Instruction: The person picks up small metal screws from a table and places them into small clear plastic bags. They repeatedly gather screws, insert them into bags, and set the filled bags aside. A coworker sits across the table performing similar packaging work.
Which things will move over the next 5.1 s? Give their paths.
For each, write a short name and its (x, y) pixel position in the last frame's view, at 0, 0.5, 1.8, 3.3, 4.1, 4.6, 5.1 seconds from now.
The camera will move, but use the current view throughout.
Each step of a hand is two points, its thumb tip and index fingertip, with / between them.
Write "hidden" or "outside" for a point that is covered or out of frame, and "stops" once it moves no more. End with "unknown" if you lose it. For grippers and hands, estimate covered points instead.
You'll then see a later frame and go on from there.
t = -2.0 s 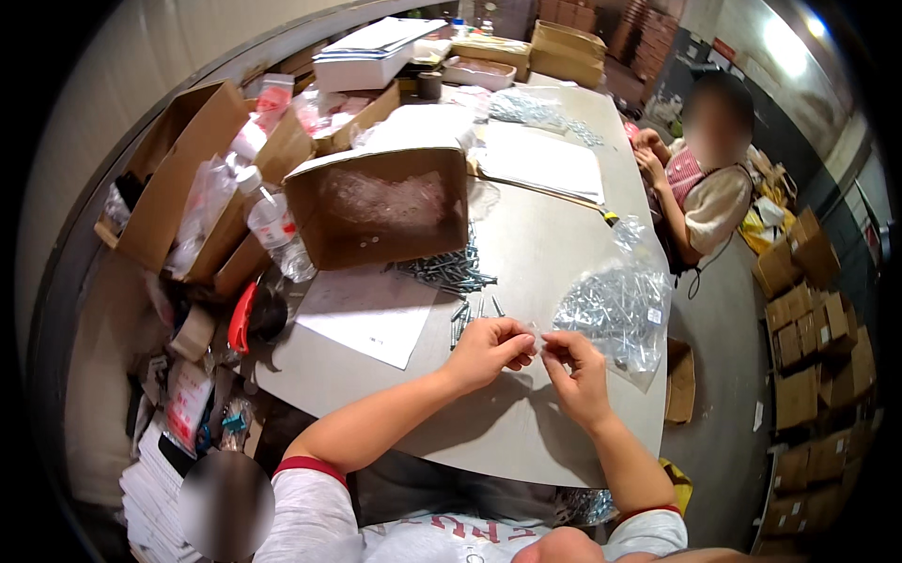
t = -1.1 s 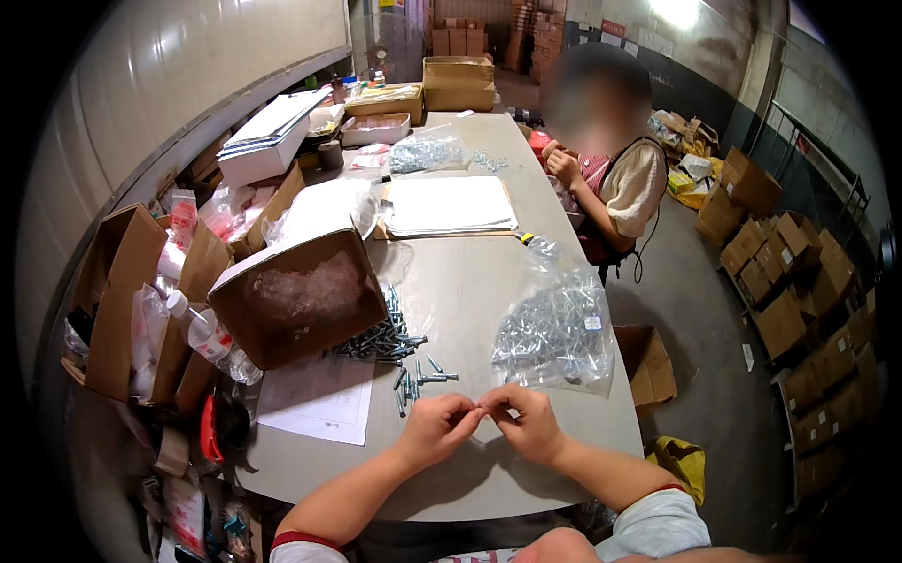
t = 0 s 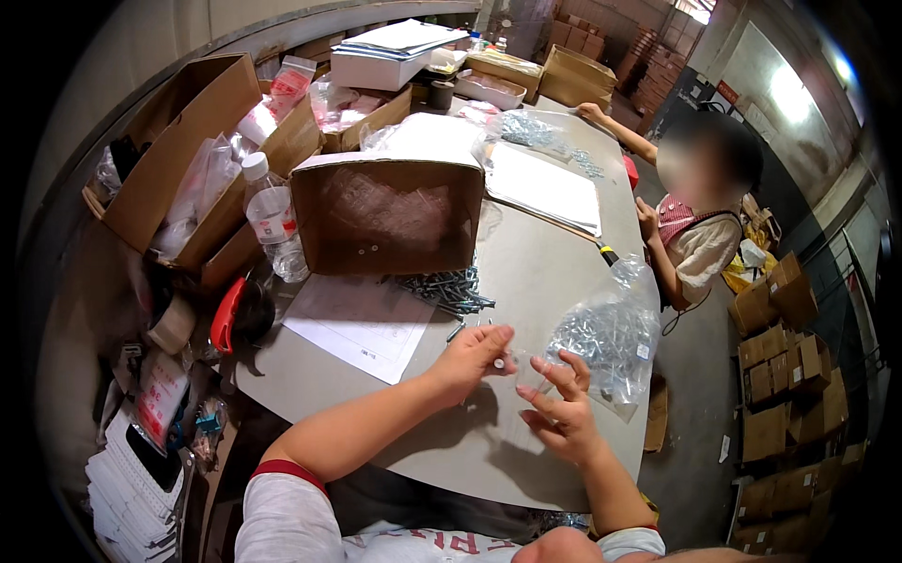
small clear plastic bag: (509, 360) hidden (484, 304) (487, 318) (450, 279) (452, 280) (499, 342)
bunch of metal screws: hidden hidden hidden hidden (464, 365) (472, 396) (509, 333)
left hand: (506, 324)/(512, 351) (512, 362)/(507, 323) (502, 316)/(498, 296) (501, 338)/(503, 314) (476, 279)/(465, 255) (478, 285)/(463, 260) (514, 367)/(517, 337)
right hand: (524, 418)/(516, 395) (542, 390)/(520, 371) (494, 303)/(501, 307) (502, 313)/(519, 287) (487, 370)/(472, 356) (486, 393)/(481, 386) (514, 340)/(516, 323)

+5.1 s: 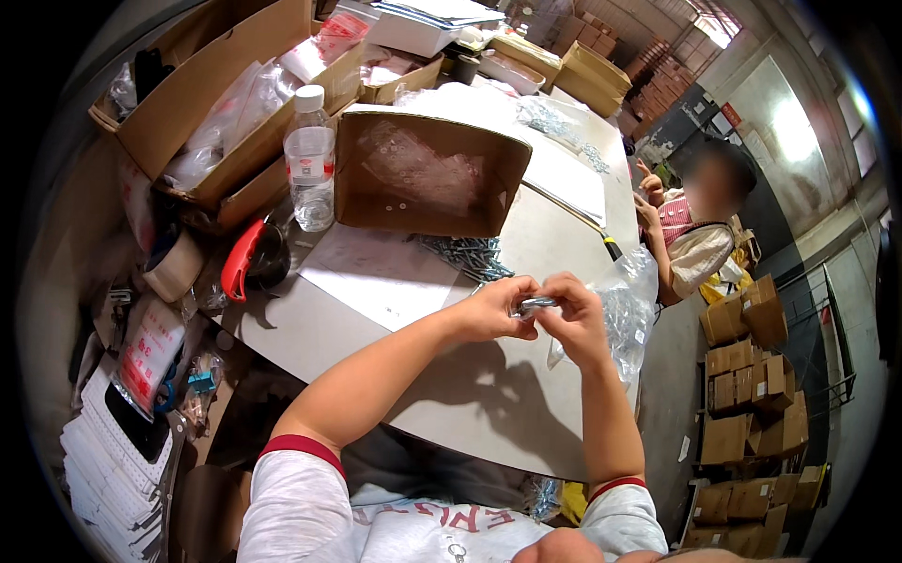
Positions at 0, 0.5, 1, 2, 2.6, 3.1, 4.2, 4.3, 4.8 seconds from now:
small clear plastic bag: (524, 311) (525, 329) (526, 331) (503, 374) (525, 345) (532, 339) (521, 342) (520, 346) (531, 360)
left hand: (536, 336)/(539, 308) (546, 345)/(546, 313) (544, 352)/(546, 315) (549, 343)/(550, 341) (521, 360)/(534, 331) (528, 320)/(528, 319) (522, 323)/(516, 325) (526, 328)/(520, 329) (534, 341)/(529, 342)
right hand: (541, 310)/(544, 294) (589, 358)/(592, 343) (601, 346)/(605, 339) (531, 366)/(531, 355) (547, 348)/(547, 339) (554, 342)/(550, 329) (541, 335)/(537, 332) (538, 340)/(534, 335) (540, 355)/(543, 353)

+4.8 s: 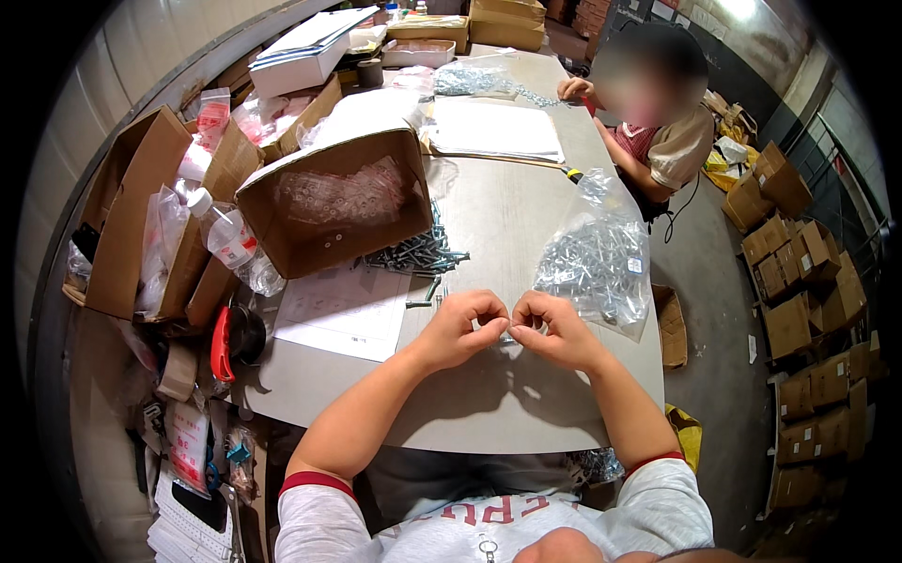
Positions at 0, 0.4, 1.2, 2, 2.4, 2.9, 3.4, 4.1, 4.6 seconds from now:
small clear plastic bag: (507, 339) (542, 322) hidden hidden hidden hidden hidden hidden hidden
small clear plastic bag: hidden hidden (451, 274) (476, 315) (491, 315) (480, 317) (468, 304) (438, 298) hidden
left hand: (501, 319)/(499, 320) (480, 289)/(478, 288) (443, 276)/(446, 264) (473, 294)/(479, 297) (480, 305)/(480, 310) (477, 310)/(470, 319) (465, 306)/(459, 316) (427, 247)/(415, 285) (476, 321)/(485, 300)
right hand: (514, 330)/(520, 327) (568, 322)/(564, 313) (550, 348)/(547, 303) (498, 324)/(493, 301) (498, 322)/(505, 306) (496, 325)/(494, 314) (495, 328)/(483, 314) (489, 352)/(462, 327) (495, 351)/(477, 335)

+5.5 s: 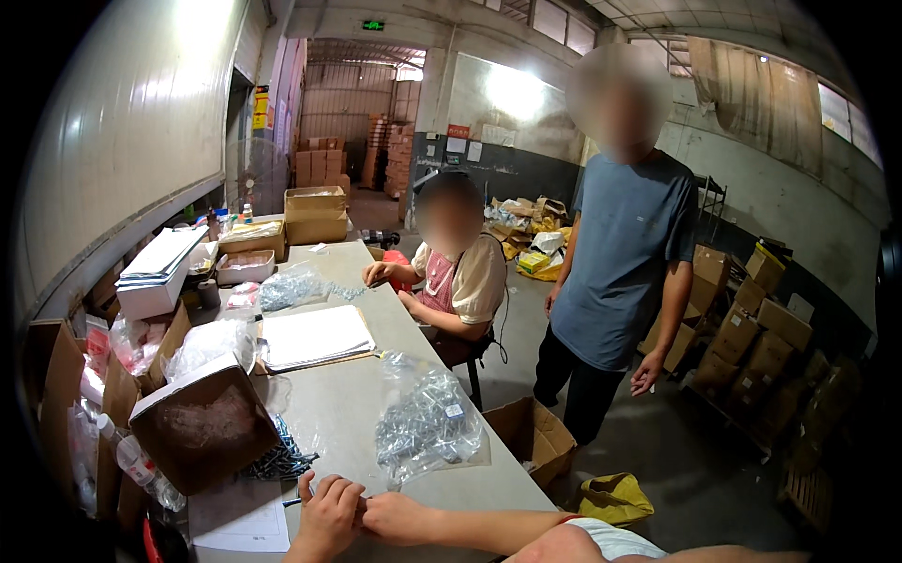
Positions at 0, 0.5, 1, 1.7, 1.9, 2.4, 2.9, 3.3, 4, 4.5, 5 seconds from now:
left hand: (356, 506)/(360, 497) (360, 508)/(362, 502) (355, 503)/(350, 496) (356, 502)/(347, 490) (360, 507)/(351, 496) (372, 514)/(372, 507) (373, 513)/(373, 504) (368, 517)/(365, 505) (296, 490)/(289, 476) (293, 477)/(287, 470) (340, 492)/(334, 479)
right hand: (368, 529)/(373, 526) (367, 531)/(374, 526) (368, 527)/(350, 508) (359, 529)/(342, 511) (360, 530)/(350, 510) (374, 543)/(366, 528) (398, 548)/(390, 537) (373, 532)/(364, 525) (360, 528)/(354, 517) (372, 505)/(364, 494) (533, 458)/(532, 451)

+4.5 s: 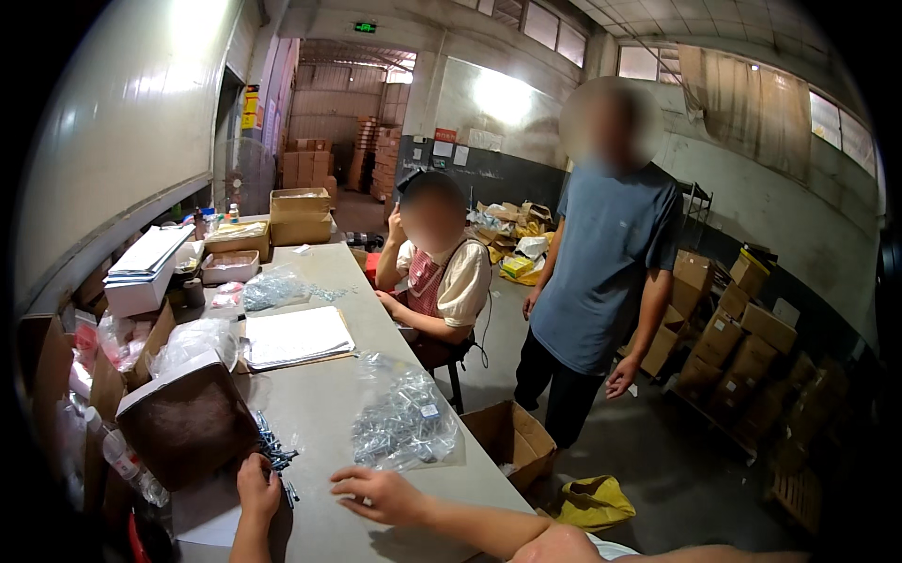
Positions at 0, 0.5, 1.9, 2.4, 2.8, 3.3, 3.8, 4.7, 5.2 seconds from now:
small clear plastic bag: hidden hidden (297, 474) (306, 481) (308, 486) (301, 475) (301, 478) (309, 467) (318, 472)
bunch of metal screws: hidden hidden (335, 474) (330, 465) (307, 483) hidden hidden hidden hidden
bunch of metal screws: hidden hidden hidden hidden hidden (340, 471) (325, 452) (332, 447) hidden
left hand: (274, 474)/(268, 467) (319, 490)/(313, 477) (301, 465)/(292, 458) (316, 478)/(302, 471) (336, 485)/(327, 473) (295, 458)/(289, 454) (297, 460)/(290, 455) (316, 469)/(307, 458) (321, 474)/(312, 461)
right hand: (348, 502)/(341, 491) (508, 458)/(506, 450) (345, 471)/(339, 464) (342, 466)/(341, 457) (311, 481)/(309, 471) (357, 454)/(356, 447) (339, 470)/(336, 464) (336, 448)/(326, 436) (335, 450)/(335, 442)

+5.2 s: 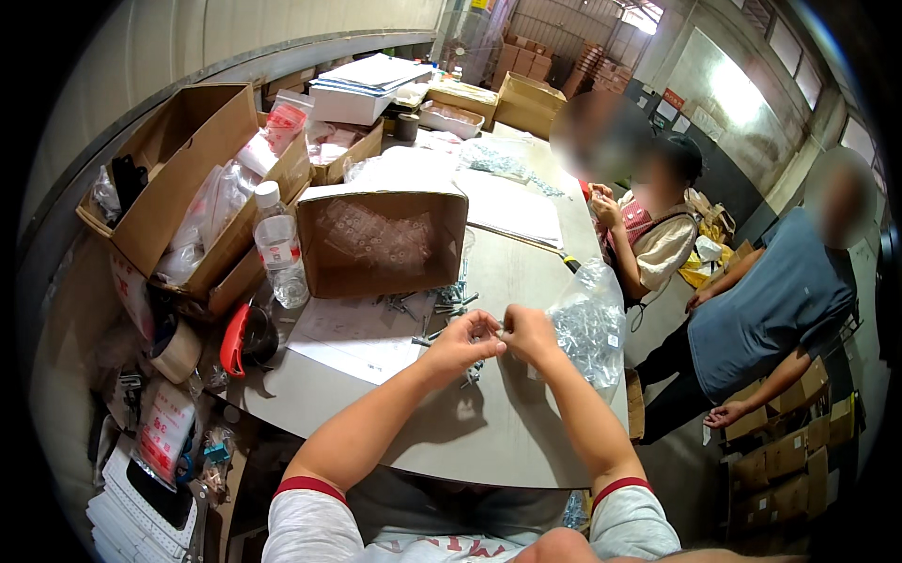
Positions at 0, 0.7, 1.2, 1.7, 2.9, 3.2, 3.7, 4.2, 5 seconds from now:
small clear plastic bag: (486, 342) (494, 361) (502, 372) (494, 376) (486, 400) (502, 376) (499, 376) (510, 360) (622, 505)
left hand: (503, 347)/(498, 330) (519, 375)/(513, 358) (523, 385)/(518, 364) (507, 346)/(513, 342) (509, 355)/(517, 355) (510, 362)/(511, 351) (497, 365)/(494, 367) (487, 343)/(486, 344) (456, 349)/(452, 333)
right hand: (507, 329)/(511, 322) (612, 310)/(610, 307) (589, 383)/(589, 383) (589, 383)/(592, 378) (507, 385)/(499, 382) (510, 374)/(511, 366) (510, 369)/(512, 365) (537, 352)/(535, 352) (638, 494)/(635, 498)

